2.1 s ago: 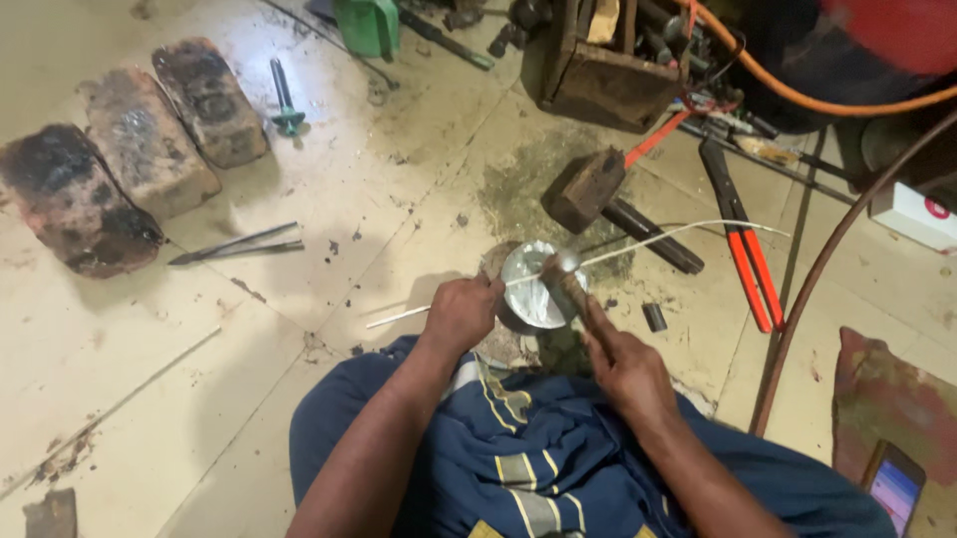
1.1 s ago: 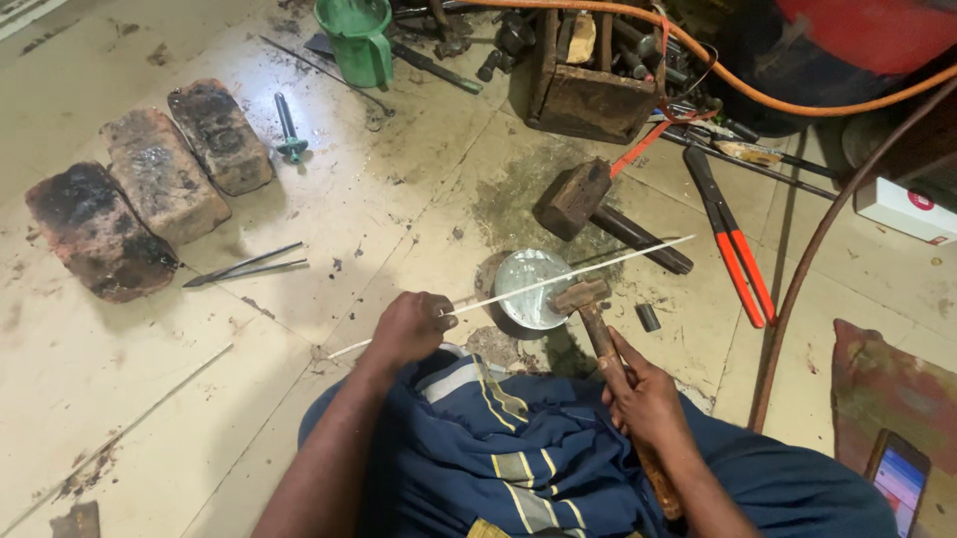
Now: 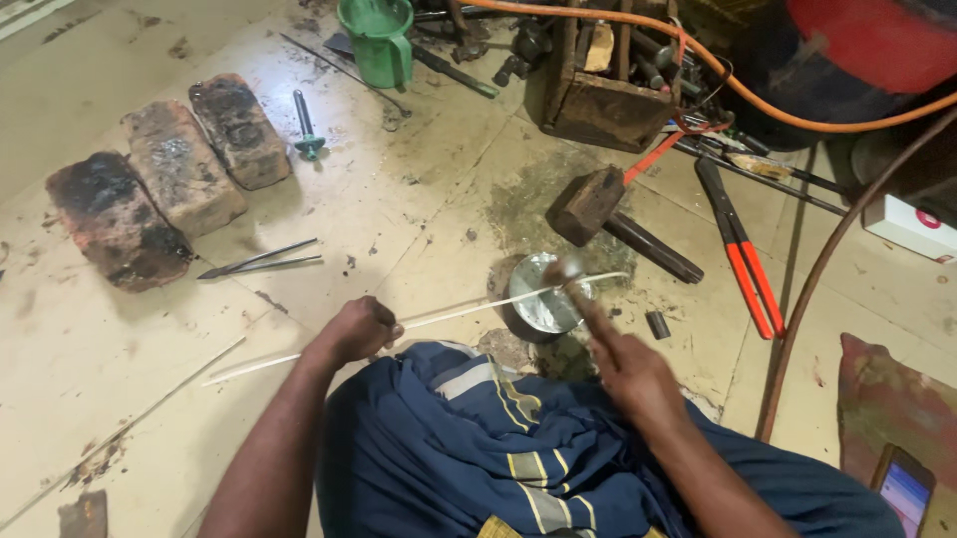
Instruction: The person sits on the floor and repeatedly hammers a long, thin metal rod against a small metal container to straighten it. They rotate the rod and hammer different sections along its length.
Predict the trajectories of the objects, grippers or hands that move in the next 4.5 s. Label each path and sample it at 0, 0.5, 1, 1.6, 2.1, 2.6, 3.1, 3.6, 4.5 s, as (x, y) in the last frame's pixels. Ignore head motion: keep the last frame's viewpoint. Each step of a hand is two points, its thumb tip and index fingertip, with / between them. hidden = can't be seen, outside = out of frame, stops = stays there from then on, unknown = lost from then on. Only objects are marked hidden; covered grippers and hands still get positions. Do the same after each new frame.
long thin silver metal rod: (419, 323) (435, 317) (426, 317) (374, 337) (355, 346) (401, 335) (445, 324) (488, 318) (493, 314)
small hammer with light wooden handle: (607, 338) (608, 341) (646, 331) (626, 331) (632, 327) (618, 350) (609, 355) (600, 353) (630, 379)
left hand: (399, 329)/(392, 340) (438, 317)/(434, 323) (430, 316)/(422, 318) (406, 330)/(397, 335) (390, 338)/(379, 346) (431, 328)/(421, 333) (469, 315)/(462, 317) (507, 303)/(492, 297) (509, 309)/(505, 301)
right hand: (595, 344)/(600, 301) (596, 344)/(606, 301) (623, 332)/(634, 293) (605, 334)/(617, 297) (615, 337)/(624, 298) (607, 353)/(615, 313) (597, 361)/(600, 318) (586, 362)/(590, 321) (614, 367)/(622, 329)

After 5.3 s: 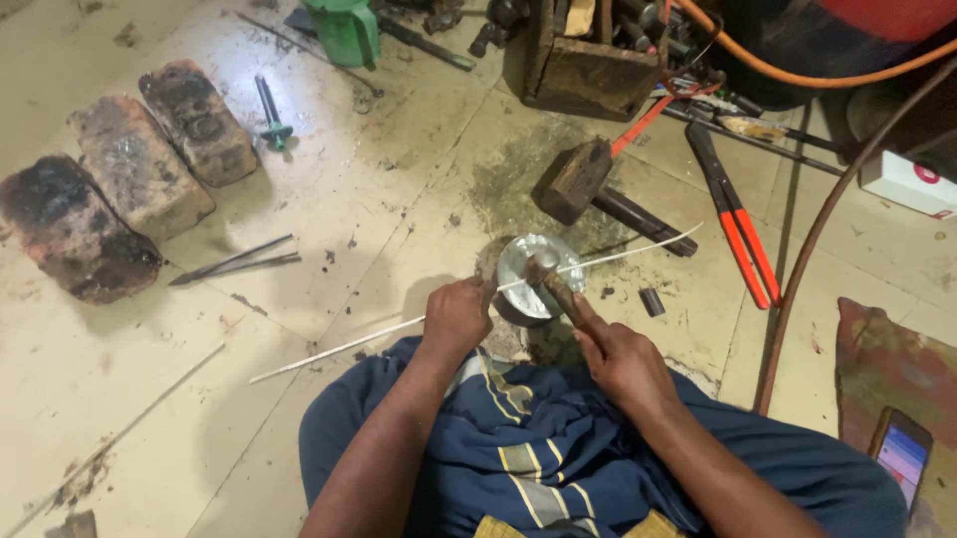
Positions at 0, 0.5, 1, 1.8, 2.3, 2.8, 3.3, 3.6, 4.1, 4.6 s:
long thin silver metal rod: (481, 296) (483, 295) (481, 294) (486, 303) (482, 304) (464, 306) (419, 317) (399, 327) (381, 333) (354, 339)
small hammer with light wooden handle: (594, 333) (595, 326) (622, 382) (610, 316) (588, 332) (602, 327) (619, 363) (617, 362) (593, 330) (592, 310)
left hand: (484, 301)/(491, 295) (487, 300)/(493, 296) (485, 306)/(483, 298) (491, 305)/(498, 306) (498, 297)/(488, 302) (485, 302)/(483, 312) (445, 314)/(438, 320) (431, 322)/(423, 327) (414, 323)/(408, 328) (388, 334)/(374, 342)
right hand: (580, 332)/(582, 289) (578, 328)/(584, 286) (609, 354)/(604, 330) (595, 317)/(601, 277) (573, 335)/(575, 291) (584, 329)/(588, 285) (601, 349)/(605, 309) (598, 346)/(604, 306) (579, 332)/(581, 286) (573, 321)/(580, 276)

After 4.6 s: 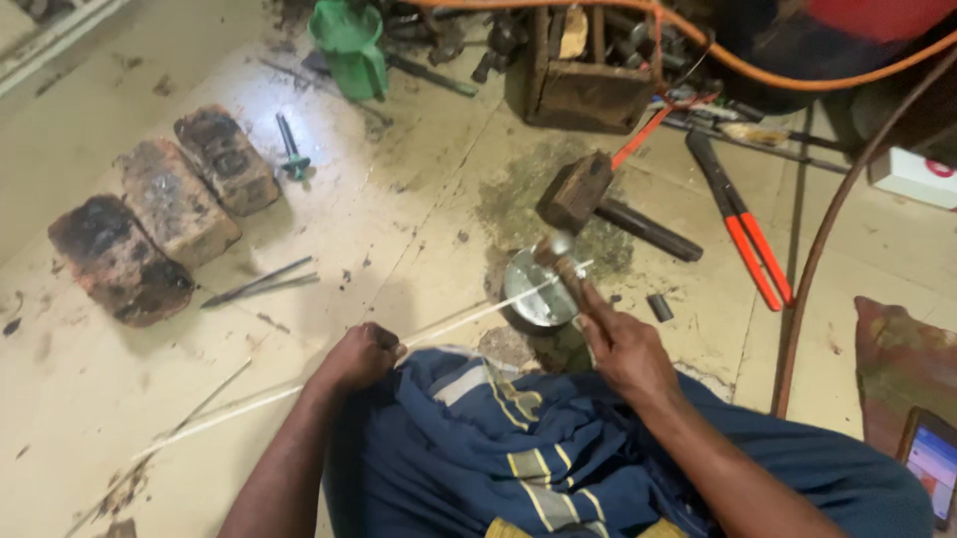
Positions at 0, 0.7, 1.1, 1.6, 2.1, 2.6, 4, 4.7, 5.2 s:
long thin silver metal rod: (371, 354) (345, 369) (328, 379) (323, 384) (318, 385) (331, 374) (386, 345) (377, 365) (425, 342)
small hammer with light wooden handle: (598, 317) (615, 317) (604, 329) (607, 322) (619, 316) (623, 332) (623, 328) (622, 332) (600, 342)
left hand: (403, 349)/(390, 357) (382, 358)/(372, 369) (369, 365)/(359, 378) (366, 366)/(354, 379) (364, 371)/(349, 383) (380, 358)/(384, 357) (409, 346)/(415, 344) (436, 337)/(434, 343) (464, 327)/(466, 326)
right hand: (581, 329)/(585, 285) (596, 323)/(602, 283) (590, 324)/(594, 282) (593, 324)/(594, 281) (603, 313)/(610, 276) (607, 331)/(616, 292) (607, 330)/(612, 292) (604, 326)/(613, 289) (577, 343)/(575, 300)

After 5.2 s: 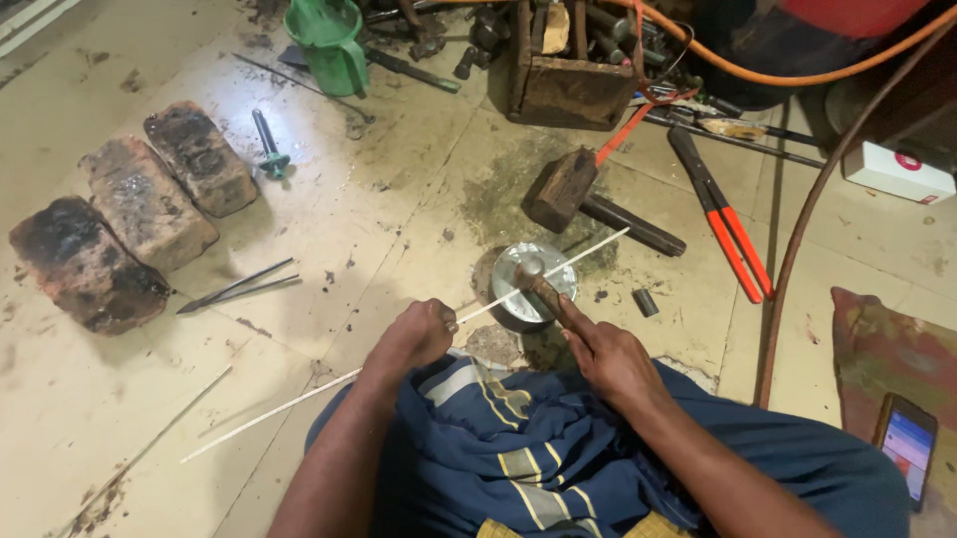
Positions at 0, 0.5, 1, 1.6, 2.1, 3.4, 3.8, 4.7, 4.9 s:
long thin silver metal rod: (411, 342) (433, 341) (334, 363) (340, 366) (337, 352) (287, 374) (327, 368) (332, 346) (337, 345)
small hammer with light wooden handle: (588, 338) (602, 348) (616, 361) (591, 331) (626, 314) (606, 320) (624, 333) (610, 322) (588, 323)
left hand: (451, 326)/(453, 325) (450, 333)/(459, 332) (392, 345)/(398, 345) (392, 351)/(392, 348) (373, 350)/(384, 341) (350, 356)/(361, 348) (343, 365)/(363, 360) (366, 343)/(376, 335) (368, 343)/(378, 335)
right hand: (565, 340)/(562, 296) (586, 347)/(591, 308) (598, 340)/(602, 307) (579, 332)/(581, 291) (609, 307)/(619, 271) (591, 309)/(596, 268) (608, 316)/(618, 282) (591, 317)/(597, 276) (577, 324)/(580, 283)

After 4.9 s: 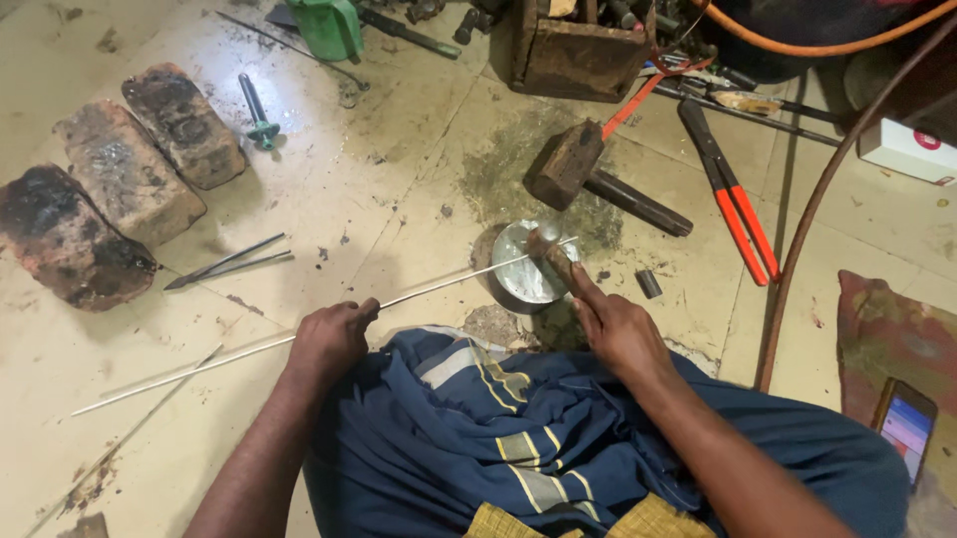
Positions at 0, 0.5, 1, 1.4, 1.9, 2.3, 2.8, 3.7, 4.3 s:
long thin silver metal rod: (332, 323) (316, 331) (314, 329) (306, 330) (280, 366) (504, 203) (528, 247) (573, 398) (564, 395)
small hammer with light wooden handle: (589, 305) (602, 303) (608, 301) (613, 303) (633, 354) (640, 361) stops
left hand: (363, 321)/(373, 314) (357, 330)/(365, 319) (349, 336)/(354, 320) (348, 336)/(351, 321) (336, 346)/(345, 339) (484, 259)/(468, 280) (524, 210)/(528, 214) (551, 342)/(558, 356) (544, 344)/(547, 358)
right hand: (578, 305)/(582, 263) (587, 301)/(592, 259) (590, 297)/(597, 258) (595, 286)/(604, 250) (621, 316)/(612, 314) (555, 356)/(558, 320) (646, 400)/(626, 375) (602, 441)/(581, 423) (595, 447)/(574, 429)

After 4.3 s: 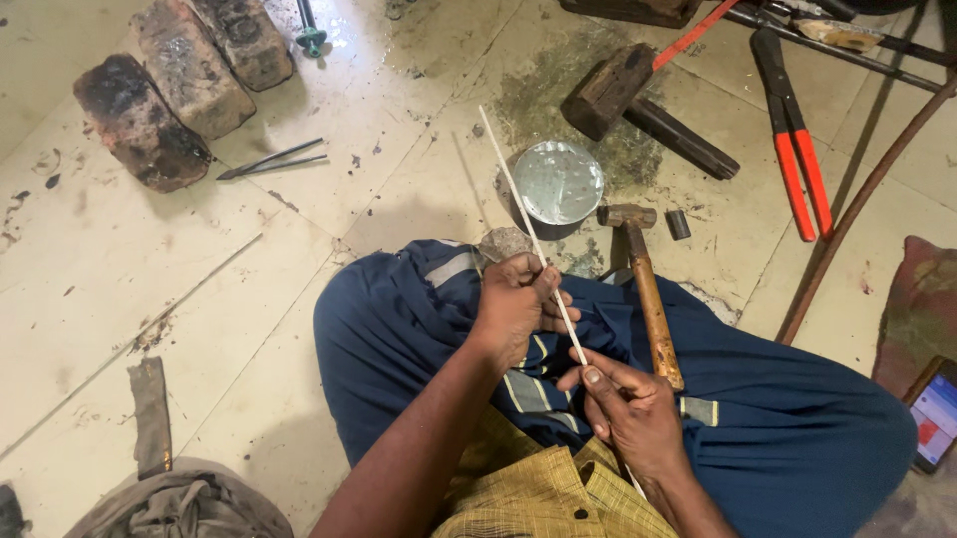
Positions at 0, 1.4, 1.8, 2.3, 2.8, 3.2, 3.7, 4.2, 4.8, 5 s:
long thin silver metal rod: (567, 318) (528, 276) (439, 212) (409, 224) (407, 239) (430, 252) (433, 241) (378, 189) (380, 195) (368, 196)
small hammer with light wooden handle: (648, 293) (648, 293) (648, 293) (648, 293) (648, 293) (648, 293) (648, 293) (653, 301) (653, 222) (625, 227)
left hand: (554, 268)/(556, 282) (484, 212)/(491, 205) (400, 175)/(403, 167) (372, 195)/(372, 187) (372, 217)/(367, 207) (388, 236)/(386, 212) (395, 216)/(372, 209) (395, 181)/(378, 183) (402, 185)/(386, 190) (402, 185)/(386, 193)
right hand: (588, 369)/(572, 353) (634, 410)/(615, 396) (689, 406)/(673, 397) (698, 388)/(680, 384) (716, 385)/(698, 381) (733, 395)/(722, 384) (725, 359)/(719, 345) (644, 265)/(653, 258) (651, 224)/(672, 172) (622, 227)/(637, 183)

